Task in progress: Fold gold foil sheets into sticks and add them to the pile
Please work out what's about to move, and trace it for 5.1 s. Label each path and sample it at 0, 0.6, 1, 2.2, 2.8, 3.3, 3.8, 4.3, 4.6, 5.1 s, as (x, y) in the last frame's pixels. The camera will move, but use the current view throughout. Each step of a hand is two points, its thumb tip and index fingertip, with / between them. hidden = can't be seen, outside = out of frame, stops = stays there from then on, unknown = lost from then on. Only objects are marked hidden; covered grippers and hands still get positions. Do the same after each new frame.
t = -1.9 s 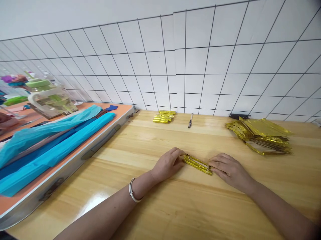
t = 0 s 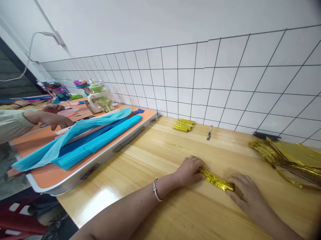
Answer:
folded gold foil strip: (217, 181) (220, 182) (219, 184) (219, 193) (216, 198) (220, 202) (218, 201) (218, 192) (218, 187) (220, 187)
left hand: (204, 178)/(204, 171) (203, 177)/(203, 176) (207, 184)/(207, 180) (214, 197)/(210, 193) (210, 200)/(205, 198) (210, 207)/(209, 204) (209, 203)/(208, 203) (208, 193)/(204, 194) (207, 182)/(205, 186) (208, 180)/(205, 186)
right hand: (230, 191)/(228, 183) (232, 190)/(229, 189) (229, 190)/(226, 191) (226, 199)/(226, 204) (224, 204)/(219, 203) (224, 205)/(227, 213) (224, 205)/(226, 213) (229, 199)/(229, 206) (234, 193)/(224, 185) (235, 191)/(225, 178)

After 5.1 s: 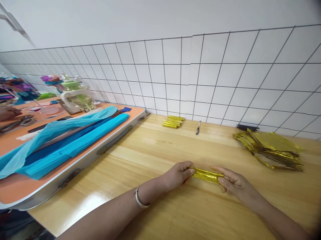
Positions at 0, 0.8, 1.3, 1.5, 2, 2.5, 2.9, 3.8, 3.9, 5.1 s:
folded gold foil strip: (207, 176) (207, 170) (203, 165) (204, 166) (202, 168) (204, 170) (204, 170) (203, 167) (203, 167) (205, 172)
left hand: (196, 170)/(193, 177) (193, 166)/(197, 164) (193, 164)/(191, 155) (193, 165)/(189, 161) (193, 165)/(189, 162) (189, 170)/(189, 169) (189, 173)/(192, 172) (190, 169)/(192, 169) (190, 168)/(192, 169) (191, 171)/(191, 173)
right hand: (220, 178)/(212, 167) (219, 178)/(212, 167) (219, 173)/(216, 170) (217, 173)/(216, 169) (217, 172)/(216, 172) (218, 170)/(216, 171) (219, 172)/(221, 173) (218, 176)/(212, 172) (219, 175)/(213, 172) (220, 178)/(221, 184)

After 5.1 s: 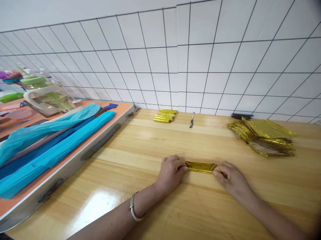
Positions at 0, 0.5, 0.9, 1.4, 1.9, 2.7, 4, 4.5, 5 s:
folded gold foil strip: (201, 167) (200, 166) (200, 166) (200, 166) (200, 166) (200, 165) (200, 166) (201, 169) (197, 176)
left hand: (186, 167)/(186, 170) (185, 167)/(185, 169) (185, 167)/(183, 169) (186, 167)/(184, 169) (186, 167)/(184, 167) (196, 184)/(199, 180) (192, 198)/(198, 178) (195, 188)/(189, 178) (203, 191)/(193, 176)
right hand: (216, 172)/(217, 177) (214, 169)/(218, 174) (213, 169)/(218, 174) (214, 169)/(219, 174) (214, 169)/(220, 174) (214, 180)/(204, 172) (215, 188)/(211, 175) unknown

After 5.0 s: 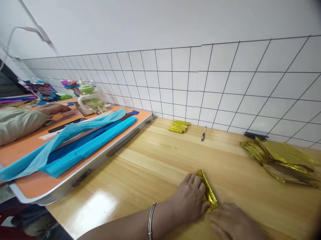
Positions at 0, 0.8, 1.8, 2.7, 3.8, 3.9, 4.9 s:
folded gold foil strip: (207, 191) (208, 192) (203, 184) (201, 180) (198, 176) stops
left hand: (212, 206)/(203, 190) (210, 205)/(203, 184) (200, 176)/(208, 179) (188, 187)/(194, 182) (185, 178)/(188, 176) (186, 176)/(188, 175) (186, 174)/(186, 175)

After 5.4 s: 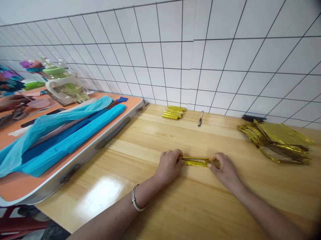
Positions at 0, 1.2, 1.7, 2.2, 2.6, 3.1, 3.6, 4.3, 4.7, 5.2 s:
folded gold foil strip: (195, 162) (195, 162) (197, 162) (198, 160) (197, 159) (197, 161) (198, 157) (197, 158) (198, 159) (197, 155)
left hand: (182, 161)/(182, 158) (184, 165)/(182, 166) (189, 166)/(189, 165) (191, 161)/(192, 161) (189, 157)/(187, 156) (186, 159)/(186, 159) (186, 156)/(187, 158) (188, 156)/(186, 158) (188, 158)/(186, 159) (188, 149)/(188, 150)
right hand: (211, 164)/(211, 161) (209, 166)/(206, 167) (209, 166)/(207, 168) (204, 162)/(203, 163) (205, 159)/(206, 161) (207, 163)/(206, 161) (210, 159)/(209, 161) (212, 161)/(211, 165) (211, 162)/(212, 166) (209, 162)/(210, 166)

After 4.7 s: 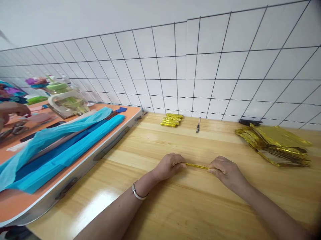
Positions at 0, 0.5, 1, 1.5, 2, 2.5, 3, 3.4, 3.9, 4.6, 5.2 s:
folded gold foil strip: (197, 166) (196, 162) (199, 169) (198, 169) (198, 169) (197, 168) (197, 169) (197, 173) stops
left hand: (186, 165)/(185, 167) (185, 157)/(186, 157) (195, 167)/(197, 168) (193, 165)/(194, 166) (191, 163)/(191, 164) (189, 161)/(189, 162) (191, 166)/(191, 167) (193, 172)/(193, 175) (194, 174)/(194, 177) (192, 174)/(193, 176) (197, 175)/(197, 177)
right hand: (210, 168)/(211, 172) (208, 169)/(209, 172) (201, 175)/(199, 178) (203, 174)/(201, 180) (203, 175)/(207, 183) (204, 175)/(208, 182) (206, 174)/(208, 180) (205, 177)/(208, 182) stops

